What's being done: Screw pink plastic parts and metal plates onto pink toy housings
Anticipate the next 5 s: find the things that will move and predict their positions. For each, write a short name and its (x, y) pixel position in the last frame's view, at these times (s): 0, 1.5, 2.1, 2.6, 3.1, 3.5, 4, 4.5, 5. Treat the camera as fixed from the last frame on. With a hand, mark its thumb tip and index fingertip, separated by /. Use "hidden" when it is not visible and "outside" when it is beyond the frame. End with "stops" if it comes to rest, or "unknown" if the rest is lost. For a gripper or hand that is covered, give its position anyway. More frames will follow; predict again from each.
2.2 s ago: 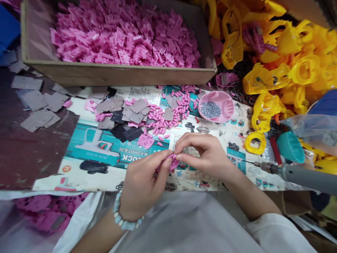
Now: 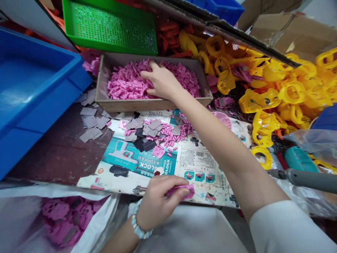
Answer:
pink toy housing: (182, 191) (195, 231) (177, 177) (180, 172) (189, 170) (191, 171) (194, 170) (196, 173) (198, 177)
handful of pink plastic plates: (149, 79) (151, 143) stops
small pink plastic plate: hidden (157, 171) (194, 159) (191, 159) (187, 158) (188, 163) (194, 173) (196, 174) (197, 177)
left hand: (187, 185)/(191, 187) (202, 236)/(199, 235) (177, 168)/(178, 170) (179, 157)/(177, 160) (185, 161)/(187, 158) (186, 167)/(193, 159) (186, 177)/(197, 168) (192, 176)/(197, 171) (194, 176)/(198, 172)
right hand: (149, 88)/(144, 79) (151, 175)/(158, 167) (193, 157)/(190, 156) (208, 163)/(196, 160) (187, 165)/(190, 157) (191, 167)/(193, 161) (198, 174)/(197, 165) (202, 176)/(201, 172) (203, 180)/(201, 173)

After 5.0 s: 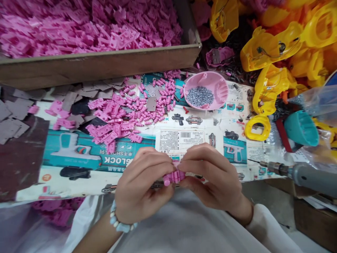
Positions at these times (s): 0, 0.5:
left hand: (171, 174)/(175, 171) (177, 183)/(180, 170)

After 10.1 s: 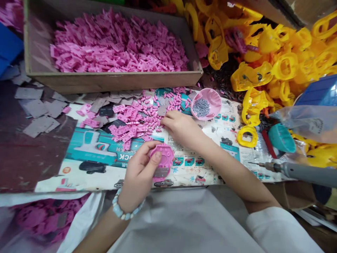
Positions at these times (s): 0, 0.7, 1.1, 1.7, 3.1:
pink toy housing: (161, 162) (165, 160) (160, 166) (151, 177) (170, 163)
small pink plastic plate: hidden hidden hidden (155, 145) (171, 153)
left hand: (163, 151)/(162, 146) (168, 155)/(172, 151) (164, 160)/(169, 156) (158, 173)/(160, 172) (170, 158)/(176, 152)
right hand: (167, 124)/(164, 125) (174, 151)/(171, 154) (172, 155)/(169, 160) (156, 145)/(153, 143) (177, 163)/(174, 156)

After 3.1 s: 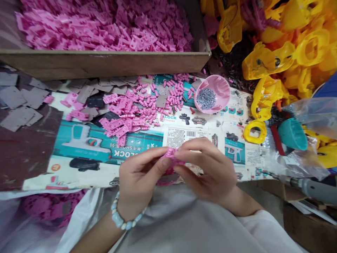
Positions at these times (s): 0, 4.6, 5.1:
pink toy housing: (168, 166) (197, 157) (197, 157)
gray electric screwdriver: (320, 190) (322, 154) (309, 159)
small pink plastic plate: (171, 153) (199, 146) (199, 146)
right hand: (177, 164)/(174, 158) (293, 146)/outside (304, 148)/(330, 136)

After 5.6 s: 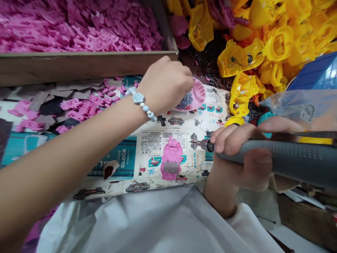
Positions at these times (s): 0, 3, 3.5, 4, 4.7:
pink toy housing: (179, 26) (179, 26) (191, 44) (202, 60) (181, 124)
gray electric screwdriver: (284, 157) (303, 169) stops

